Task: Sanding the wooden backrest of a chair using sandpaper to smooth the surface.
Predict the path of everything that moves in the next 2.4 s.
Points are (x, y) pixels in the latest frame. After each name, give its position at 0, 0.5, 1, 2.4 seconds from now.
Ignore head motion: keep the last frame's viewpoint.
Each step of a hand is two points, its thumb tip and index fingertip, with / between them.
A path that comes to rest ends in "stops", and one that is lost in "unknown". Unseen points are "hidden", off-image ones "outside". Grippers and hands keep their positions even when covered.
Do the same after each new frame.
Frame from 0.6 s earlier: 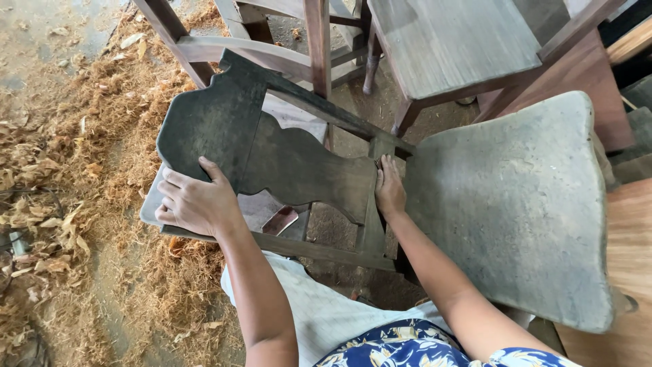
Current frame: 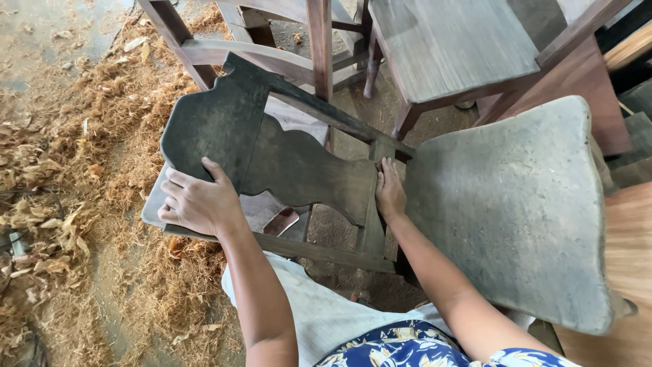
small piece of sandpaper: (380, 167) (380, 168) (370, 202) (379, 184)
right hand: (381, 172)/(383, 155) (381, 172)/(384, 155) (369, 202)/(373, 184) (380, 184)/(381, 173)

